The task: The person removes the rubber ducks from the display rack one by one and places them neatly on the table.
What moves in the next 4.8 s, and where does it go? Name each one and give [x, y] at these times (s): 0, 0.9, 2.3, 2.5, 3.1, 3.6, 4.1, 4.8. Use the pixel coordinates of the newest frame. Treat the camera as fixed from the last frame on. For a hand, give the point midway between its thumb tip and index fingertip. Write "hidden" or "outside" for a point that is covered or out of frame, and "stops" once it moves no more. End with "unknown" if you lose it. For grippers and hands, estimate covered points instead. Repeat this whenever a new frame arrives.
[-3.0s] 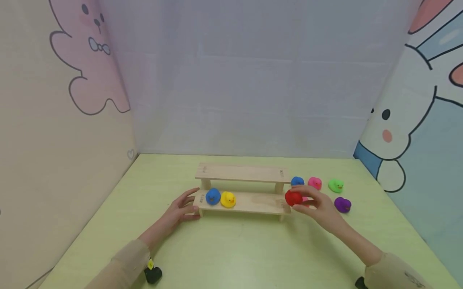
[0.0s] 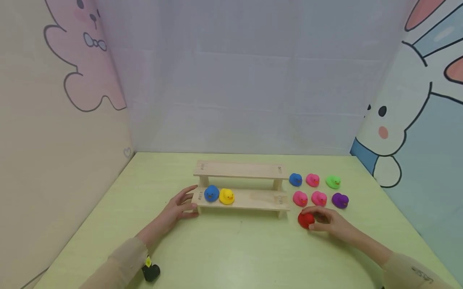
right hand: [304, 218] [298, 205] [224, 194] [225, 196] [228, 195] [229, 195] [228, 194] [226, 199]

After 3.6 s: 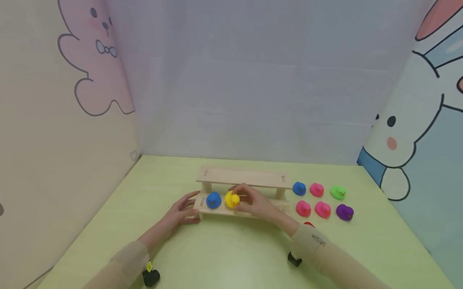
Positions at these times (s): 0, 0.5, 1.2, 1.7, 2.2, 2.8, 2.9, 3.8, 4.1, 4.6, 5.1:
yellow rubber duck: [232, 200] [232, 200] [232, 206] [244, 206] [283, 200] [311, 210] [313, 212] [329, 226] [330, 231] stops
right hand: [232, 201] [230, 201] [228, 206] [241, 205] [283, 200] [309, 209] [312, 210] [328, 225] [329, 230] stops

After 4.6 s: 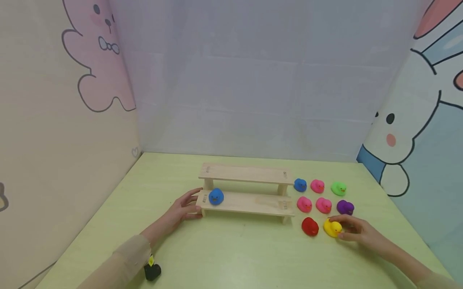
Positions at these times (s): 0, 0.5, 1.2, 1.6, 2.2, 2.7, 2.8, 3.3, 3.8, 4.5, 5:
blue rubber duck: [216, 197] [216, 197] [216, 197] [216, 197] [216, 197] [216, 196] [216, 196] [217, 197] [228, 200] [259, 205] [287, 206]
right hand: [331, 226] [331, 227] [332, 222] [311, 204] [238, 195] [215, 194] [213, 194] [211, 197] [221, 200] [256, 207] [285, 207]

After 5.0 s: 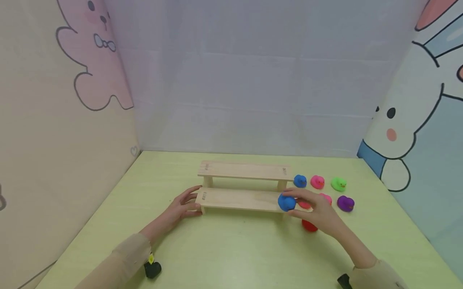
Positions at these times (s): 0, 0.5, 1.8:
blue rubber duck: [287, 202] [328, 210] [356, 225]
right hand: [284, 204] [324, 209] [353, 223]

